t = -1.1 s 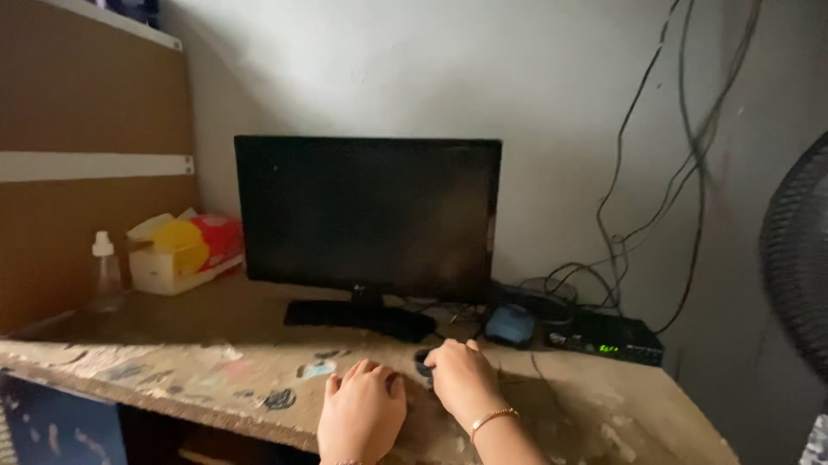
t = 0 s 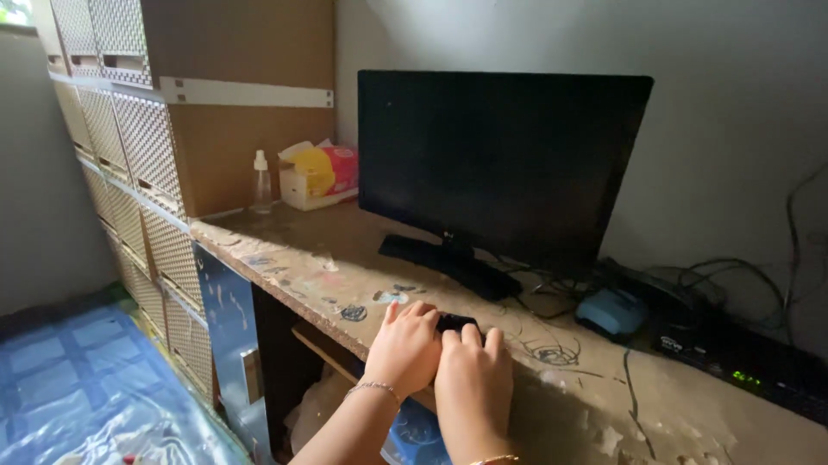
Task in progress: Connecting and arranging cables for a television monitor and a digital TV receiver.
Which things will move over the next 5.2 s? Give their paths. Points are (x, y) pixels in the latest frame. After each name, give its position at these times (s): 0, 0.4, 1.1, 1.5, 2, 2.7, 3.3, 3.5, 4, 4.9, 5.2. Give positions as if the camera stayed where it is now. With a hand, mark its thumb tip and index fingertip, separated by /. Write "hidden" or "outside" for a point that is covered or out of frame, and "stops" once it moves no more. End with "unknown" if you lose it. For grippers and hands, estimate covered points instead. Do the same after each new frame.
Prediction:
small dark wiping cloth: (457, 325) (442, 333) (493, 321) (512, 323) (483, 329) (490, 321) (482, 330) stops
left hand: (437, 332)/(440, 317) (418, 321)/(423, 305) (407, 315)/(402, 301) (408, 315)/(400, 302) (411, 320)/(401, 305) (413, 324)/(399, 301) (410, 323)/(395, 299) (409, 326)/(396, 302) (411, 328)/(398, 304) stops
right hand: (453, 345)/(452, 345) (449, 346)/(442, 333) (504, 314)/(499, 304) (529, 317)/(521, 309) (491, 332)/(485, 321) (499, 321)/(490, 314) (495, 328)/(483, 322) stops

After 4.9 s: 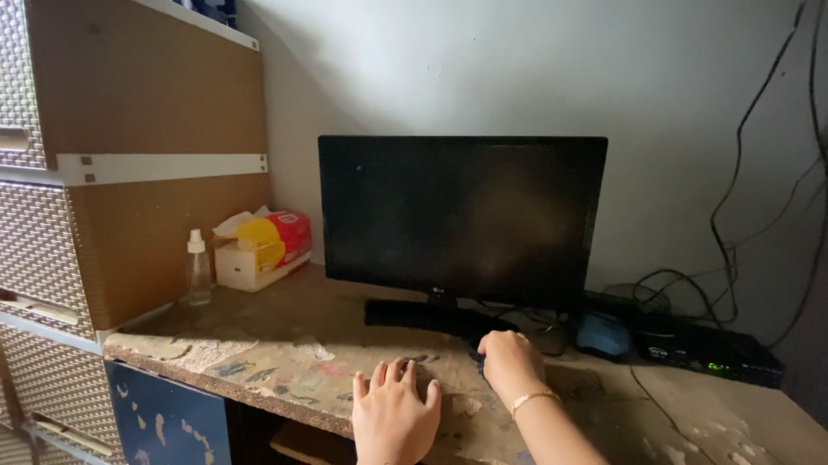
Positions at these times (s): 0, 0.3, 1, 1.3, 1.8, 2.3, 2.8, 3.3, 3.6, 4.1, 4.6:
small dark wiping cloth: (481, 359) (478, 358) (498, 356) (490, 349) (499, 355) (469, 355) (364, 350) (444, 352) (450, 356) (477, 358) (489, 356)
left hand: (432, 381)/(403, 361) (433, 382)/(402, 360) (431, 380)/(401, 359) (432, 381)/(403, 361) (432, 380)/(403, 362) (430, 383)/(403, 361) (424, 408)/(409, 378) (373, 343)/(347, 319) (372, 343)/(340, 328) (371, 350)/(353, 341) (370, 349)/(358, 347)
right hand: (493, 354)/(480, 351) (493, 355)/(477, 350) (502, 359)/(487, 355) (508, 354)/(491, 351) (519, 358)/(502, 359) (483, 352)/(471, 350) (381, 353)/(369, 346) (462, 353)/(445, 349) (468, 357)/(452, 350) (485, 365)/(472, 361) (496, 361)/(484, 355)

